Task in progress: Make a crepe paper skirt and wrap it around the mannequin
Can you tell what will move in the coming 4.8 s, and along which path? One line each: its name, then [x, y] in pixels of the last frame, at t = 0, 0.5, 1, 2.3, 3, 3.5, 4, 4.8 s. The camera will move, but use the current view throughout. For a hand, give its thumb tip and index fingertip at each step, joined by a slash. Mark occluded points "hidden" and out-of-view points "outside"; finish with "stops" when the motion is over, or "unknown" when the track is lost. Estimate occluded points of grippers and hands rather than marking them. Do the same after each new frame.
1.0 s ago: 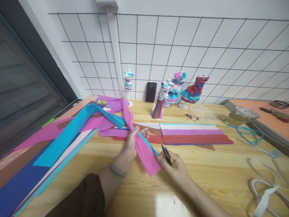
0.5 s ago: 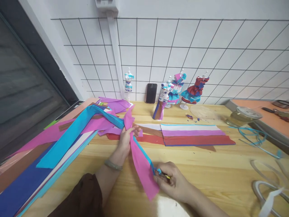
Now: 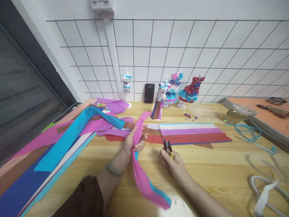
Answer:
pink and turquoise layered crepe paper strip: [137, 158] [153, 161] [157, 160] [131, 136] [136, 128] [133, 126] [133, 126] [139, 130]
black and yellow thread snips: [169, 149] [174, 141] [179, 139] [163, 150] [166, 146] [155, 160] [155, 156] [169, 146]
left hand: [136, 126]/[147, 126] [161, 147]/[165, 157] [160, 151]/[159, 147] [124, 124]/[124, 126] [138, 127]/[137, 127] [140, 130]/[137, 130] [140, 132]/[137, 132] [136, 127]/[139, 125]
right hand: [160, 150]/[165, 162] [167, 141]/[163, 138] [170, 139]/[166, 137] [155, 152]/[155, 155] [157, 152]/[160, 153] [151, 163]/[152, 157] [160, 158]/[156, 156] [165, 159]/[167, 155]

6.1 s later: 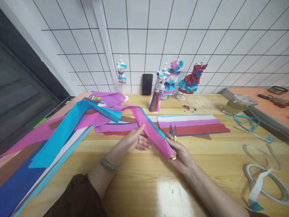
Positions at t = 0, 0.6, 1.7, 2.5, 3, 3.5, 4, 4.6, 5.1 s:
pink and turquoise layered crepe paper strip: [147, 125] [139, 125] [139, 122] [141, 122] [140, 123] stops
black and yellow thread snips: [173, 134] [164, 140] hidden [166, 138] [167, 137] [166, 138] [157, 146] [159, 150] [159, 149]
left hand: [145, 125]/[149, 136] [145, 127]/[143, 125] [149, 131]/[148, 127] [154, 138]/[150, 125] [152, 135]/[147, 124] [152, 135]/[151, 131] [148, 130]/[145, 123] [151, 133]/[147, 124] [151, 134]/[148, 126]
right hand: [166, 139]/[167, 139] [152, 145]/[161, 147] unknown

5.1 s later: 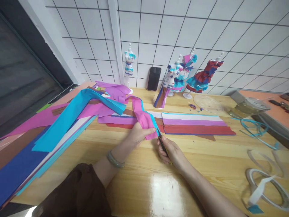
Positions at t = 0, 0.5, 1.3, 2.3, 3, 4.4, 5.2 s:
black and yellow thread snips: [163, 145] [166, 138] [163, 145] [163, 140] [172, 133] [169, 135] [171, 132]
left hand: [156, 129]/[153, 121] [150, 122]/[146, 115] [156, 133]/[156, 125] [158, 133]/[156, 127] [159, 136]/[158, 124] [152, 126]/[150, 119] [153, 127]/[151, 120]
right hand: [163, 136]/[159, 143] [167, 131]/[162, 139] [163, 136]/[161, 145] [164, 135]/[159, 142] [162, 136]/[166, 136] [166, 140]/[166, 140] [166, 137]/[167, 135]

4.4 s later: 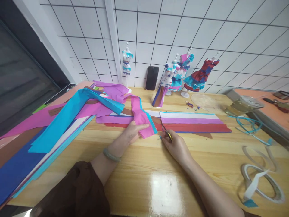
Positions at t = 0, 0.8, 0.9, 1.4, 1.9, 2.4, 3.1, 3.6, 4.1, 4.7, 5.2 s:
black and yellow thread snips: [167, 133] [169, 131] [172, 130] [170, 132] [169, 132] [159, 139] [159, 141] [159, 139] [158, 138] stops
left hand: [150, 125]/[148, 118] [151, 126]/[149, 119] [151, 127]/[149, 119] [154, 130]/[152, 121] [155, 130]/[152, 122] [151, 124]/[146, 114] [155, 128]/[150, 118] [155, 128]/[151, 119] stops
right hand: [164, 138]/[164, 138] [164, 136]/[165, 133] [165, 133]/[166, 133] [159, 136]/[161, 131] [159, 135]/[160, 132] [162, 134]/[155, 141] [161, 135]/[155, 141] [159, 134]/[157, 141] stops

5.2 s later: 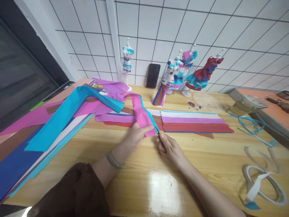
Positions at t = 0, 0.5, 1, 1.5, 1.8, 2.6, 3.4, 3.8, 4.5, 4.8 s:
pink and turquoise layered crepe paper strip: [143, 115] [143, 115] [145, 117] [145, 117] [145, 117] [145, 118] [144, 119] [146, 120] stops
left hand: [154, 126]/[151, 119] [156, 127]/[153, 121] [160, 132]/[158, 126] [160, 132]/[158, 126] [159, 132]/[158, 126] [157, 127]/[157, 124] [156, 126]/[151, 120] [160, 130]/[156, 123] stops
right hand: [160, 133]/[159, 141] [162, 133]/[159, 141] [164, 133]/[164, 146] [163, 132]/[165, 145] [163, 132]/[164, 143] stops

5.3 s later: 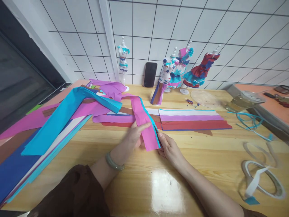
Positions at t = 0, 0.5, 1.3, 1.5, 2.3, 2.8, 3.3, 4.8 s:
pink and turquoise layered crepe paper strip: [143, 119] [146, 120] [147, 122] [147, 122] [143, 123] [144, 125] [146, 127] [146, 127]
left hand: [152, 123]/[150, 120] [155, 128]/[150, 120] [157, 129]/[152, 121] [157, 129]/[152, 121] [150, 122]/[149, 120] [153, 126]/[150, 120] stops

